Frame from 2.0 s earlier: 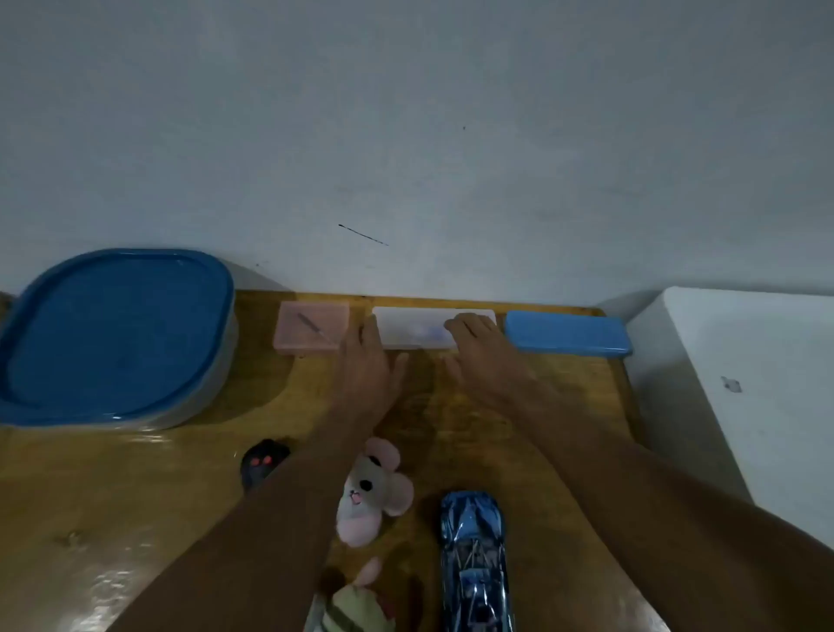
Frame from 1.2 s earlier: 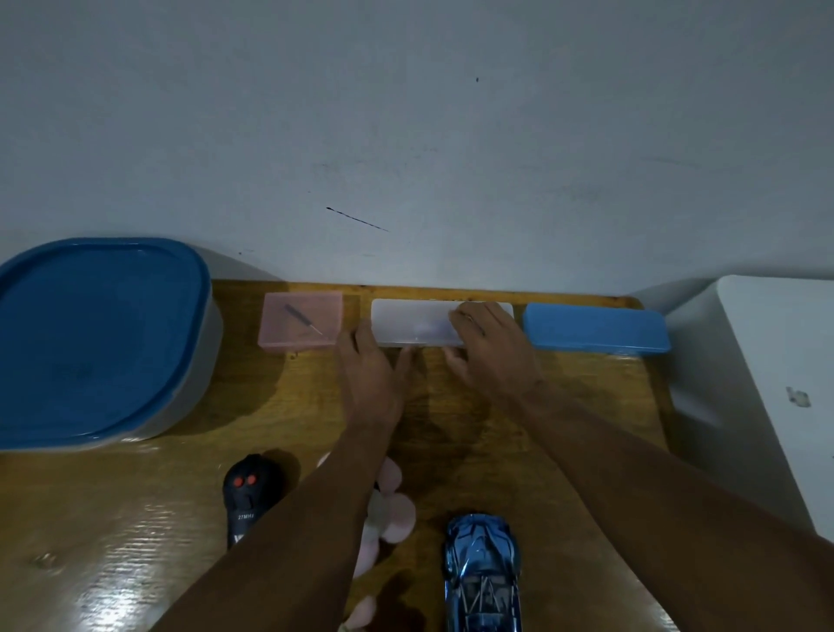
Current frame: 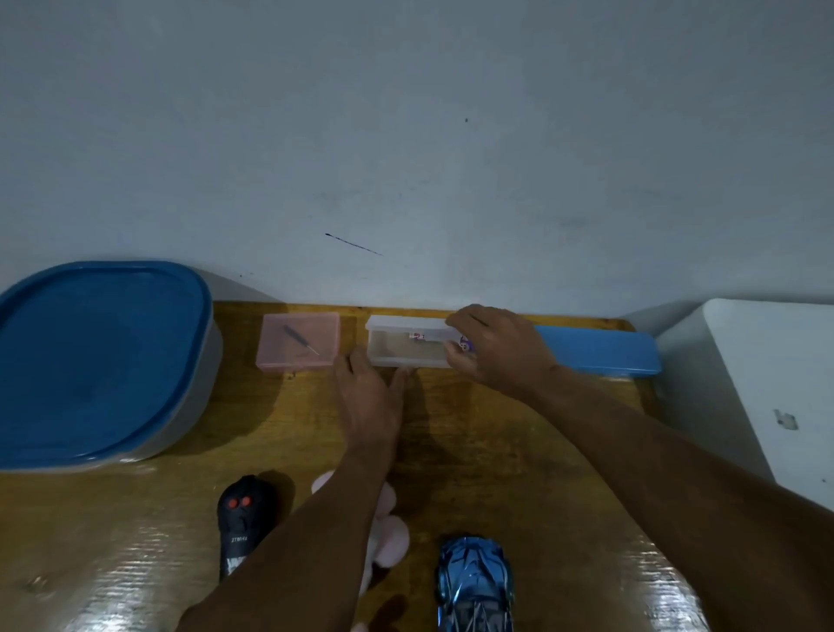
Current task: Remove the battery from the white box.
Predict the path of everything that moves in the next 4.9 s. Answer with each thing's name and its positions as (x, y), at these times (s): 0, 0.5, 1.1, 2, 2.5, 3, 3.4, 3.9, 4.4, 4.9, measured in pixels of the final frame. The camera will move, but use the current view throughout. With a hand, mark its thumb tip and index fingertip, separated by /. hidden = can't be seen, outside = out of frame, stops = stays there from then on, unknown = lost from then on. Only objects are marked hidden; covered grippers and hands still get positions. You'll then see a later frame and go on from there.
bunch of three blue-white batteries: (440, 340) (440, 340) (426, 336) hidden hidden (452, 412) (452, 407) stops
left hand: (406, 364)/(367, 346) (405, 365)/(366, 346) (403, 366)/(367, 344) (401, 368)/(367, 347) (405, 365)/(371, 348) (406, 362)/(370, 348) (405, 362)/(368, 346) (406, 363)/(369, 346) (404, 363)/(367, 345) (395, 346)/(379, 352)
right hand: (452, 341)/(455, 325) (461, 334)/(468, 309) (422, 350)/(430, 330) (419, 346)/(428, 350) (417, 315)/(431, 349) (422, 410)/(447, 409) (420, 411)/(427, 405) (433, 389)/(440, 377) (500, 309)/(516, 283) (497, 364)/(498, 359)

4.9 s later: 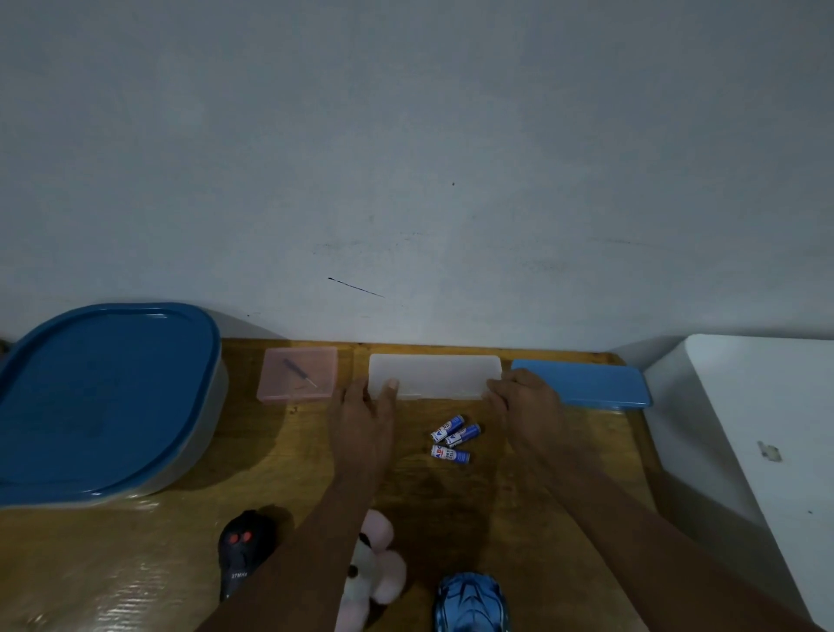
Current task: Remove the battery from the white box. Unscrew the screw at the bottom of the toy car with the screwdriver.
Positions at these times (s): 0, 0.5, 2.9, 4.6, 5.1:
small black-handled screwdriver: (300, 373) (300, 373) (300, 373) hidden (340, 365)
left hand: (395, 380)/(379, 386) (383, 379)/(370, 378) (266, 392)/(270, 392) unknown
right hand: (492, 396)/(493, 391) (488, 393)/(486, 386) (291, 391)/(306, 369) unknown

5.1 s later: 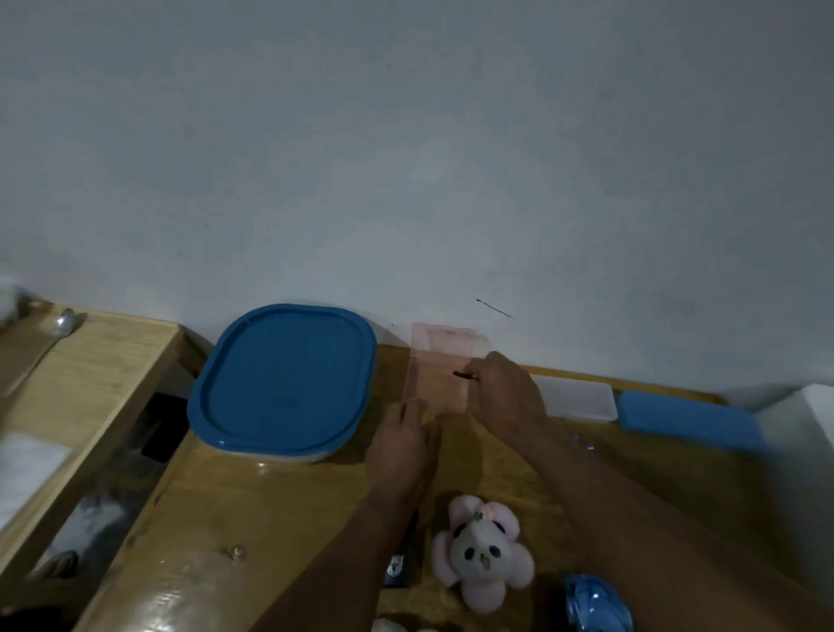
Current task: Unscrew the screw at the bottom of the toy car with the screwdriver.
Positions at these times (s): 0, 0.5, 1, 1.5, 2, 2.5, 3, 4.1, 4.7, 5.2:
small black-handled screwdriver: (467, 377) (596, 502) outside outside outside outside outside outside outside outside
blue toy car with black underside: (596, 606) (596, 606) (575, 604) (545, 562) (529, 556) (534, 554) (558, 557) (598, 547) (641, 491) (647, 477)
left hand: (437, 419)/(424, 403) (540, 520)/(524, 478) outside outside outside/(598, 596) outside/(596, 602) outside outside/(683, 582) outside/(777, 540) outside/(787, 521)
right hand: (471, 388)/(463, 371) (601, 500)/(598, 492) outside outside outside outside outside outside outside outside

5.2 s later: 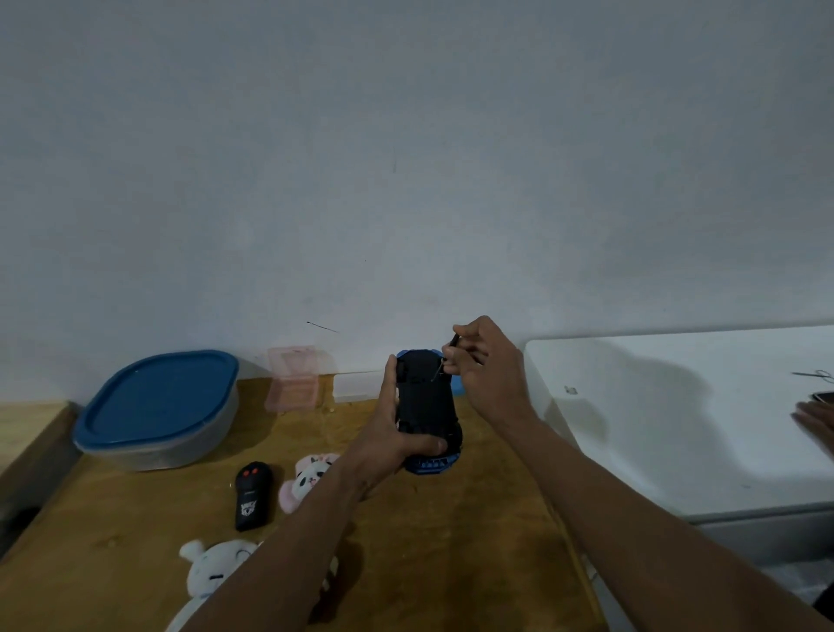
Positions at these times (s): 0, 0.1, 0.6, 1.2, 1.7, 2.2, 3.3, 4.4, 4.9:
small black-handled screwdriver: (446, 358) (446, 358) (445, 364) (444, 368) (445, 371) (446, 374) (437, 365) (439, 372) (476, 407)
blue toy car with black underside: (427, 410) (427, 410) (429, 418) (432, 426) (431, 432) (434, 434) (425, 426) (427, 432) (454, 470)
black battery cover: (426, 405) (426, 405) (427, 412) (431, 420) (430, 426) (433, 429) (423, 420) (426, 426) (454, 464)
left hand: (447, 448)/(400, 353) (445, 449)/(401, 353) (444, 459)/(404, 360) (451, 466)/(409, 367) (451, 470)/(411, 369) (451, 476)/(411, 374) (445, 467)/(407, 367) (446, 474)/(406, 374) (482, 514)/(439, 408)
right hand: (452, 345)/(456, 341) (452, 344)/(456, 341) (449, 349)/(451, 346) (447, 354)/(446, 347) (448, 357)/(444, 341) (447, 356)/(445, 348) (441, 357)/(433, 338) (435, 367)/(438, 350) (470, 397)/(475, 391)

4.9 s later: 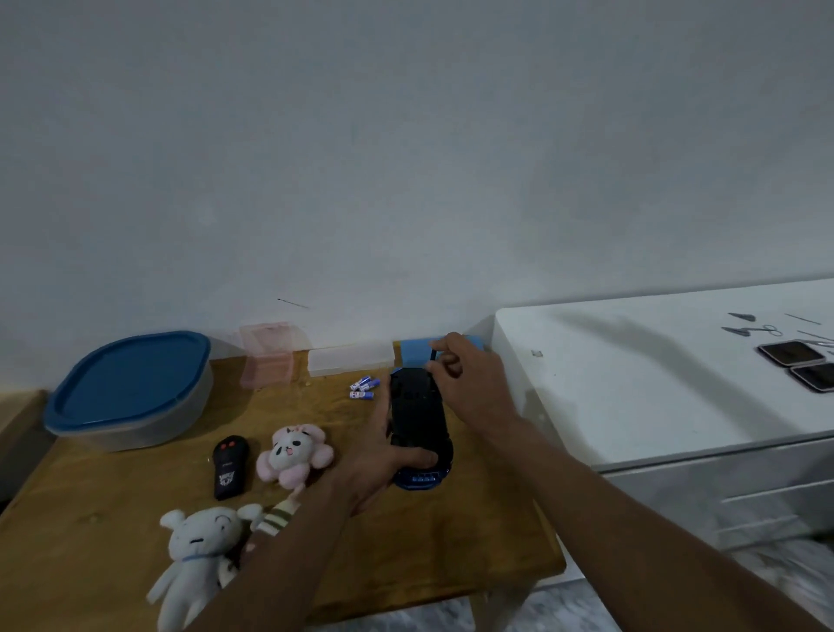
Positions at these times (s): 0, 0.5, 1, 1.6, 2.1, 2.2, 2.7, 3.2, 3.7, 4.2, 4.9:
small black-handled screwdriver: (431, 365) (461, 443) (513, 505) (515, 505) (520, 510) (527, 528) (521, 519) stops
blue toy car with black underside: (418, 427) (446, 504) (457, 520) (463, 536) (461, 537) (458, 533) (429, 481) (368, 435) (355, 438) (378, 440) (385, 469)
black battery cover: (418, 422) (444, 503) (453, 518) (456, 536) (454, 535) (451, 530) (425, 477) (369, 430) (357, 429) (380, 427) (456, 449)
left hand: (443, 465)/(404, 371) (472, 551)/(422, 446) (475, 563)/(428, 467) (486, 578)/(429, 481) (484, 578)/(430, 480) (479, 574)/(428, 477) (452, 517)/(414, 425) (381, 470)/(357, 384) (362, 473)/(345, 385) (384, 477)/(363, 390) (400, 507)/(375, 421)
right hand: (432, 359)/(436, 354) (461, 428)/(463, 420) (504, 486)/(502, 479) (511, 502)/(505, 496) (507, 502)/(509, 499) (511, 495)/(513, 487) (445, 426)/(442, 424) (362, 412)/(360, 393) (345, 426)/(346, 397) (395, 411)/(370, 398) (478, 434)/(451, 429)

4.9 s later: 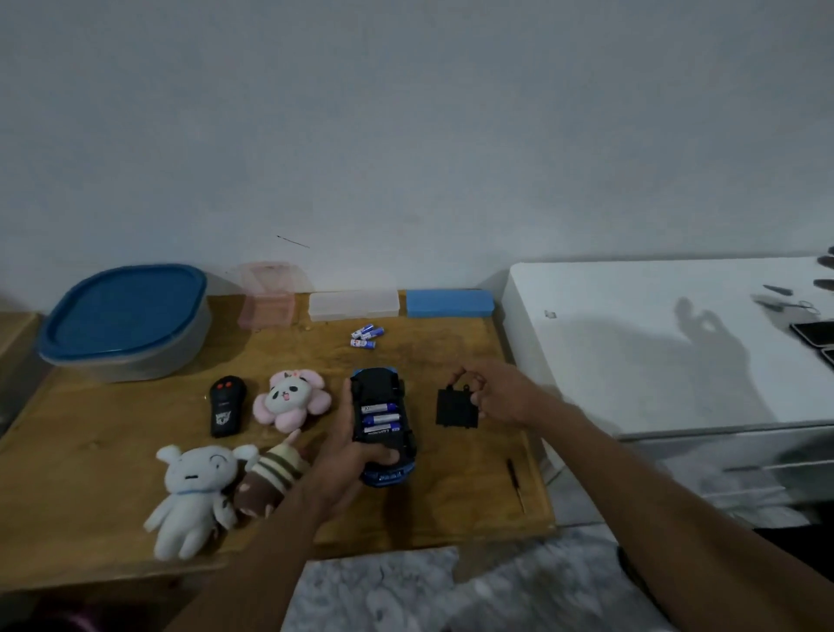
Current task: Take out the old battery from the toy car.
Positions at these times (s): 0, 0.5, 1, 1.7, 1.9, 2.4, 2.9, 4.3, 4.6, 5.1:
blue toy car with black underside: (382, 425) (419, 472) (412, 477) (388, 404) (382, 403) (382, 395) (394, 403) (391, 436) (391, 413) (376, 401)
black battery cover: (456, 408) (490, 502) stops
single blue-white battery: (379, 408) (416, 453) (408, 458) (385, 387) (381, 386) (380, 375) (389, 371) (433, 385) hidden hidden
single blue-white battery: (382, 418) (419, 465) (411, 470) (387, 398) (383, 398) (381, 388) (394, 396) (404, 410) (440, 415) hidden
left hand: (394, 464)/(374, 375) (437, 516)/(391, 422) (426, 519)/(385, 424) (407, 434)/(374, 351) (404, 431)/(365, 355) (398, 432)/(367, 343) (406, 442)/(376, 349) (389, 477)/(387, 379) (404, 452)/(376, 356) (392, 435)/(346, 350)
right hand: (481, 396)/(453, 389) (504, 484)/(477, 473) (508, 470)/(485, 464) (412, 382)/(406, 392) (404, 387)/(400, 391) (394, 371)/(394, 377) (400, 352)/(400, 353) (400, 386)/(400, 384) (426, 361)/(425, 394) (406, 385)/(410, 404)

